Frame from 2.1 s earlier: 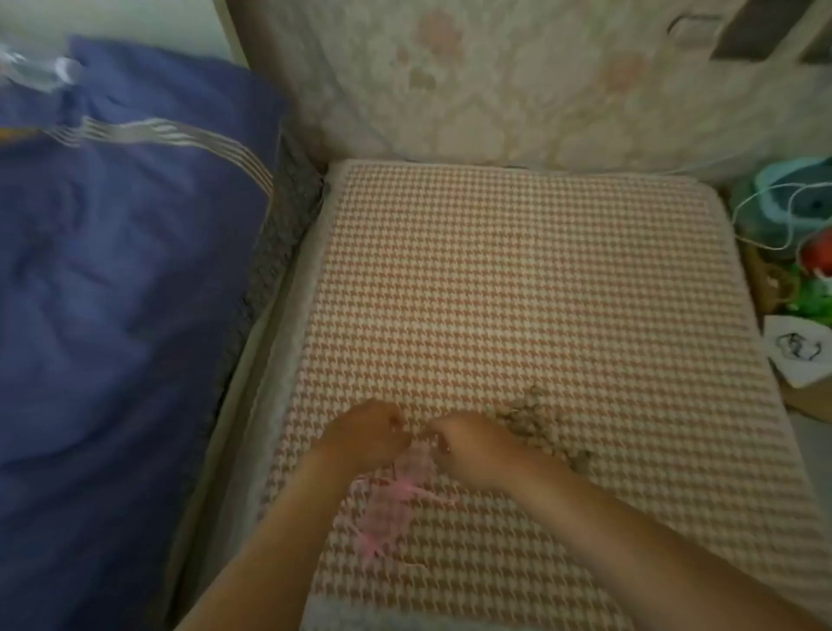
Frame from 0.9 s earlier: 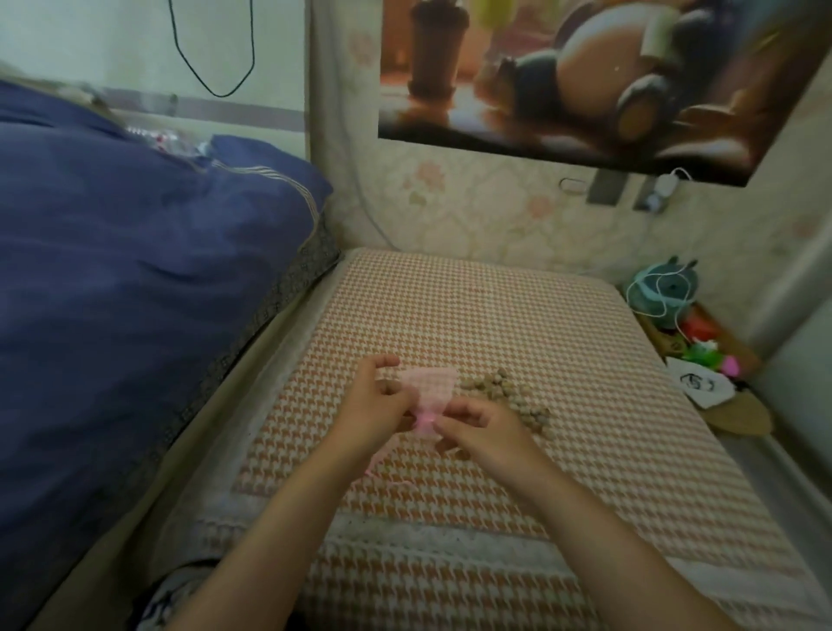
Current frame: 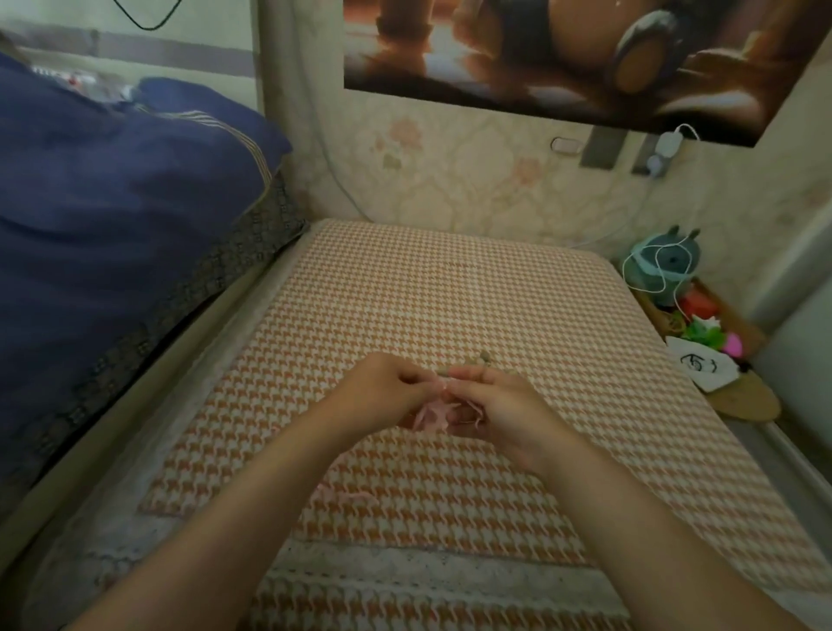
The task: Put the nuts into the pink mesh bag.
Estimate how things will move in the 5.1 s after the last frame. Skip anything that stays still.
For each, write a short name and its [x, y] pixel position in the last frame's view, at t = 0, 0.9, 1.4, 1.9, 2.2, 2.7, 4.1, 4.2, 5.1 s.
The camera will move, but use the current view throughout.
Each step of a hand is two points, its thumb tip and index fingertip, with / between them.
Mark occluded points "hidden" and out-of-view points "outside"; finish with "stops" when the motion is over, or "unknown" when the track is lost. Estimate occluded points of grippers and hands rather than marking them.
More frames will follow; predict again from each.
pink mesh drawstring bag: [438, 411] [411, 413] [428, 407] [427, 437] [412, 435] [410, 438] [441, 478] [439, 475] [394, 413]
left hand: [440, 382]/[444, 392] [409, 393]/[413, 389] [415, 375]/[434, 392] [423, 392]/[435, 407] [424, 401]/[432, 407] [427, 395]/[439, 402] [448, 463]/[431, 462] [444, 459]/[428, 461] [353, 384]/[372, 359]
right hand: [445, 386]/[441, 376] [414, 393]/[411, 405] [453, 390]/[451, 392] [435, 402]/[441, 408] [429, 417]/[436, 417] [430, 418]/[440, 418] [443, 459]/[449, 460] [445, 456]/[449, 456] [414, 414]/[423, 419]

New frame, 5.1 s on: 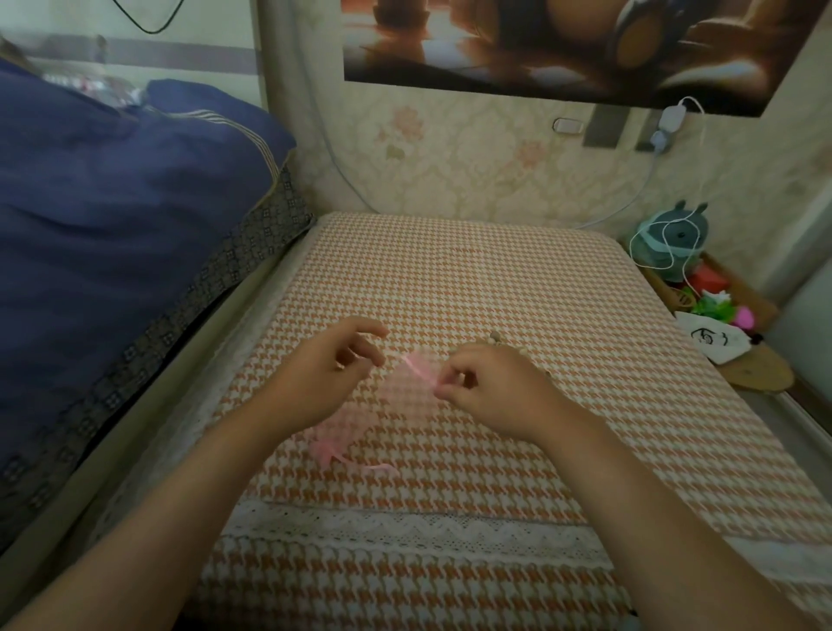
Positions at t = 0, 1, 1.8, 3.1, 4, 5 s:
pink mesh drawstring bag: [411, 386] [445, 371] [429, 365] [451, 388] [447, 383] [494, 378]
left hand: [370, 361]/[387, 335] [446, 321]/[454, 304] [416, 345]/[416, 358] [446, 355]/[459, 355] [445, 364]/[453, 346] [456, 326]/[468, 321]
right hand: [430, 387]/[438, 392] [474, 353]/[460, 360] [456, 370]/[449, 372] [482, 352]/[456, 354] [462, 342]/[458, 333] [511, 351]/[518, 372]

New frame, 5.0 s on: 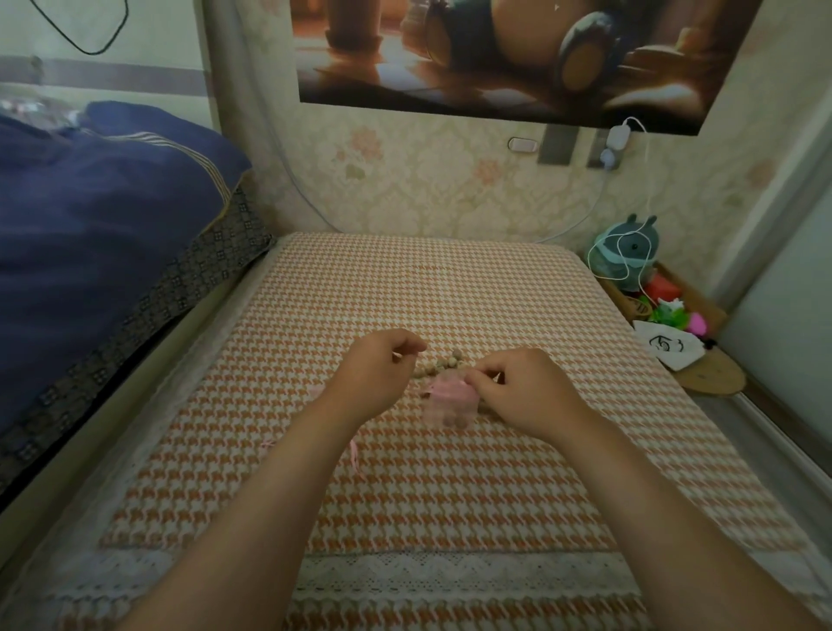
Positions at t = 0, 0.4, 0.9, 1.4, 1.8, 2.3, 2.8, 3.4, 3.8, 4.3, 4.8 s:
pink mesh drawstring bag: [451, 401] [459, 405] [460, 403] [463, 404] [463, 402] [459, 401] [457, 404] [472, 401] stops
left hand: [410, 349]/[423, 343] [421, 382]/[428, 379] [465, 348]/[469, 342] [464, 368]/[453, 388] [458, 378]/[463, 374] [453, 374]/[461, 365] [452, 374]/[464, 371] [426, 395]/[444, 391] [448, 356]/[449, 350] [491, 367]/[492, 363] [466, 372]/[473, 382]
right hand: [466, 372]/[476, 394] [468, 371]/[479, 389] [480, 371]/[469, 382] [483, 374]/[468, 378] [510, 402]/[498, 403] [481, 352]/[478, 347] [458, 370]/[453, 369] [474, 373]/[474, 388] [489, 375]/[468, 375] [493, 378]/[476, 383] [491, 367]/[473, 370]

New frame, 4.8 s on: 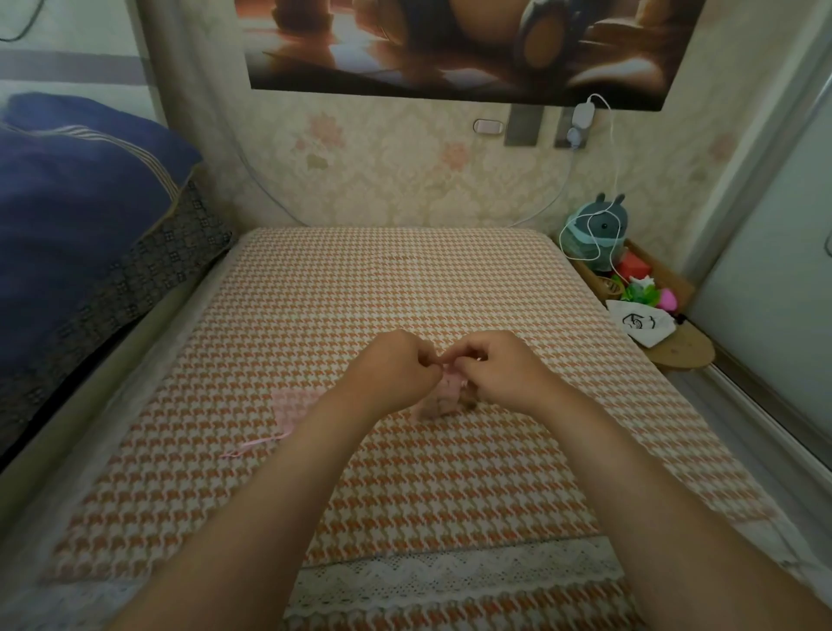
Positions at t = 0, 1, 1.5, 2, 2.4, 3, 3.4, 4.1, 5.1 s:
pink mesh drawstring bag: [441, 394] [419, 398] [414, 397] [429, 397] [429, 398] [432, 402] [430, 400] [411, 397] [397, 404]
left hand: [433, 365]/[441, 375] [413, 367]/[427, 362] [405, 362]/[427, 356] [394, 376]/[413, 370] [405, 390]/[410, 392] [446, 363]/[439, 362] [416, 371]/[428, 367] [413, 369]/[419, 361] [397, 372]/[411, 375]
right hand: [459, 358]/[441, 362] [431, 353]/[425, 341] [423, 362]/[420, 371] [443, 359]/[454, 382] [443, 358]/[452, 383] [453, 359]/[452, 383] [472, 358]/[459, 360] [461, 378]/[460, 380] [453, 387]/[442, 386]

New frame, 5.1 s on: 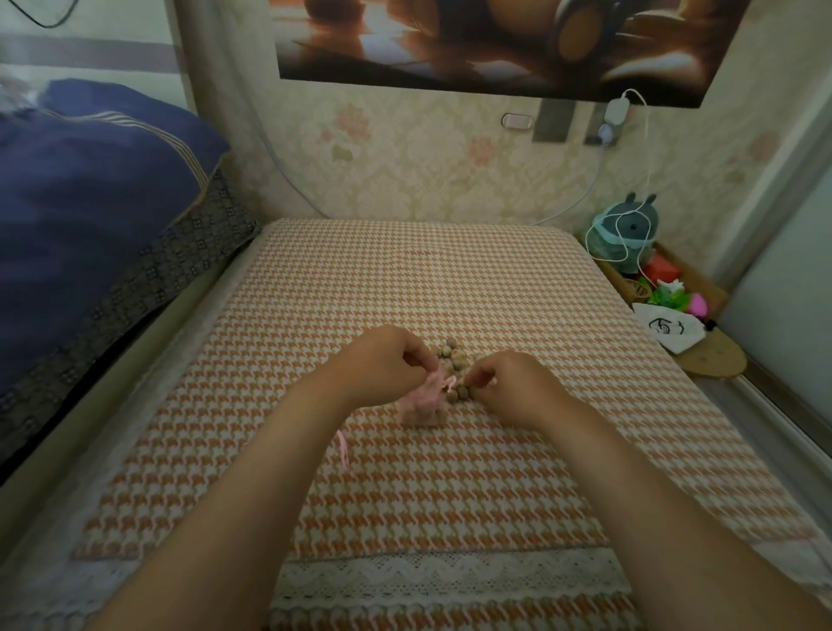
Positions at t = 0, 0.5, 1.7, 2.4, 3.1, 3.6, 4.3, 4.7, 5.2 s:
small round tan nut: [467, 380] [453, 350] hidden hidden hidden hidden hidden hidden hidden
left hand: [423, 368]/[437, 372] [419, 372]/[436, 371] [444, 408]/[445, 353] [437, 403]/[434, 350] [430, 426]/[439, 375] [440, 402]/[437, 365] [411, 373]/[424, 370] [411, 375]/[427, 374] [422, 378]/[430, 367]
right hand: [477, 386]/[466, 384] [454, 348]/[447, 340] [487, 380]/[481, 372] [428, 367]/[422, 367] [425, 392]/[411, 394] [432, 378]/[418, 384] [472, 356]/[456, 356] [449, 388]/[468, 403] [428, 354]/[425, 346]

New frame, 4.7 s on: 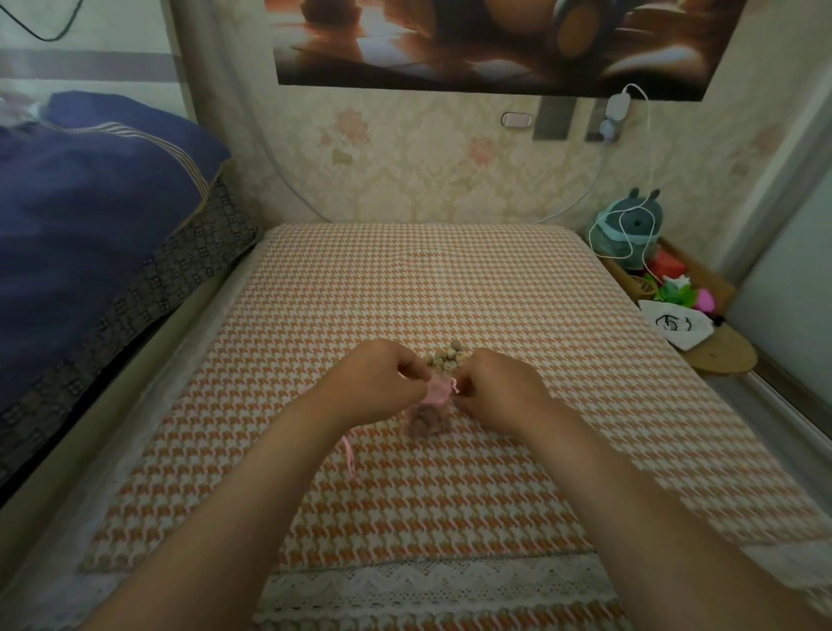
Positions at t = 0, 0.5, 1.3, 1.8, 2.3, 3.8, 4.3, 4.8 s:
pink mesh drawstring bag: [429, 407] [426, 405] [435, 398] stops
left hand: [416, 379]/[432, 379] [426, 382]/[434, 371] [400, 346]/[416, 335] [413, 366]/[433, 357] [445, 339]/[443, 334] [433, 362]/[434, 369] [431, 372]/[442, 365] [426, 374]/[445, 365]
right hand: [455, 392]/[474, 406] [432, 358]/[429, 350] [456, 367]/[473, 394] [454, 366]/[455, 385] [455, 363]/[463, 387] [466, 376]/[462, 376] [434, 364]/[433, 358] [447, 373]/[437, 376]

